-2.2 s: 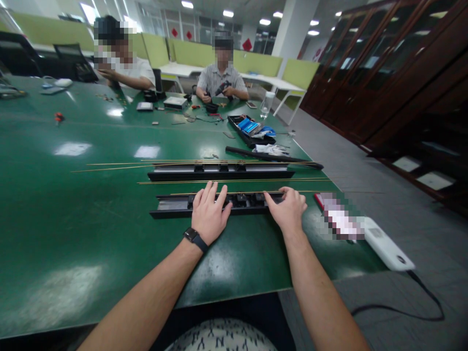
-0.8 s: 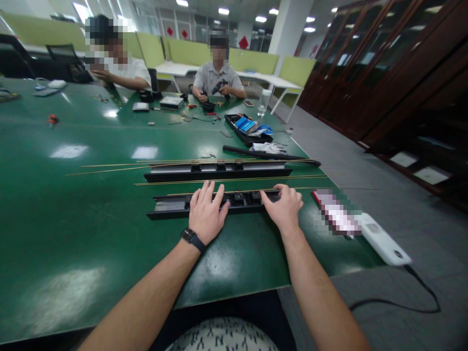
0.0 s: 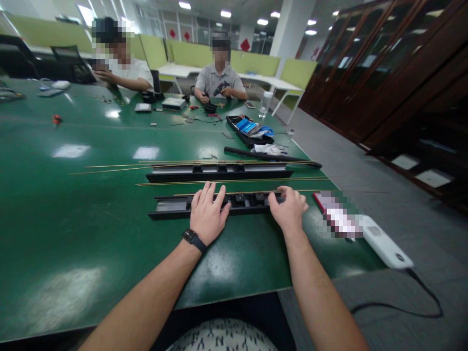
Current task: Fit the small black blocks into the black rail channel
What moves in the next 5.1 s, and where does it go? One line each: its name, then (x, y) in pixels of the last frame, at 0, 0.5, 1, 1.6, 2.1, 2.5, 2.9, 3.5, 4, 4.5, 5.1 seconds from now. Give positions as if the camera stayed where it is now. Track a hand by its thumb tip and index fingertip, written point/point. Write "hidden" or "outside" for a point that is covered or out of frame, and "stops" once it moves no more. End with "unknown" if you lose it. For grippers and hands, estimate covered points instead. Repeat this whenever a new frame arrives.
thin brass rod: (274, 192) (274, 192) (275, 192) (278, 192) (280, 192) (281, 192) (280, 192) (282, 192) (284, 192) (286, 192) (288, 192)
right hand: (273, 194)/(278, 189) (262, 193)/(273, 190) (264, 192)/(273, 191) (273, 190)/(277, 193) (272, 190)/(279, 193) (265, 190)/(279, 192) (267, 191)/(278, 191) (271, 190)/(280, 193) (275, 190)/(281, 192) (276, 189)/(280, 193) (279, 189)/(282, 194)

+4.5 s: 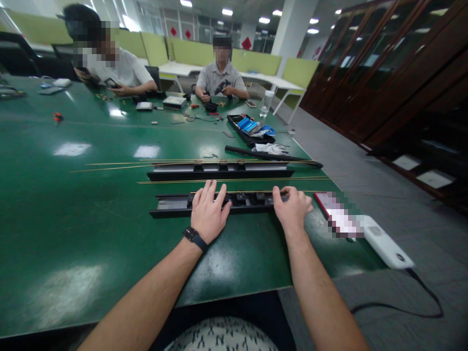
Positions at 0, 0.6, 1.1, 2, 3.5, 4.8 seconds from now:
thin brass rod: (287, 191) (289, 192) (289, 191) (285, 190) (270, 192) (266, 192)
right hand: (277, 188)/(281, 192) (280, 188)/(283, 193) (279, 188)/(282, 193) (276, 187)/(279, 191) (271, 191)/(271, 192) (273, 190)/(274, 191)

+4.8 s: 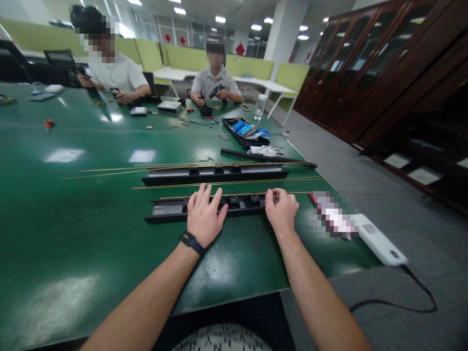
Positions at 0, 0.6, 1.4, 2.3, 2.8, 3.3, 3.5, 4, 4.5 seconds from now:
thin brass rod: (262, 194) (261, 193) (256, 193) (249, 194) (247, 195) (245, 198) stops

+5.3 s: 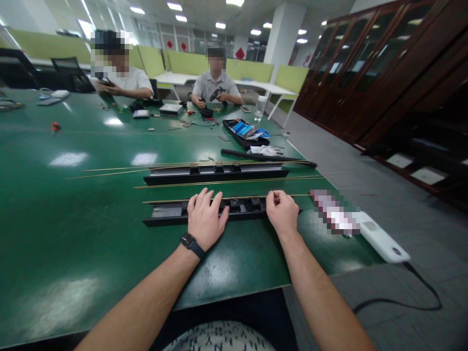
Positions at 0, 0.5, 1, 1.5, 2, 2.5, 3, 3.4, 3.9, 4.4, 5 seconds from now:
thin brass rod: (244, 197) (238, 199) (236, 198) (234, 198) (231, 199) (228, 198) (225, 198) (224, 199) stops

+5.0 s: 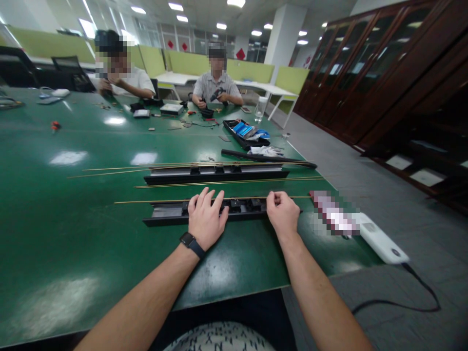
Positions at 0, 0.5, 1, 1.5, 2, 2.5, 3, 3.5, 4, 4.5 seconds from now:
thin brass rod: (220, 199) (216, 199) (211, 199) (212, 200) (209, 200) stops

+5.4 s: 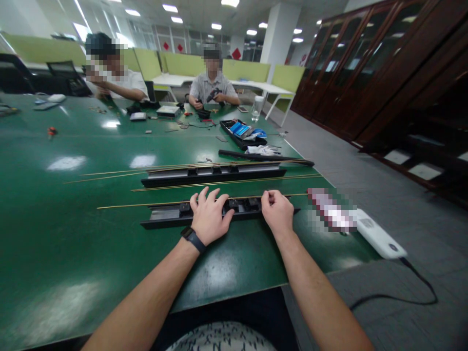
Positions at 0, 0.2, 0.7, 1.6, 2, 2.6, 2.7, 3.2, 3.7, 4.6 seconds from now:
thin brass rod: (206, 201) (207, 200) (207, 200) (205, 201) (205, 201) (206, 201) (205, 201) (202, 201) (200, 201) (196, 201)

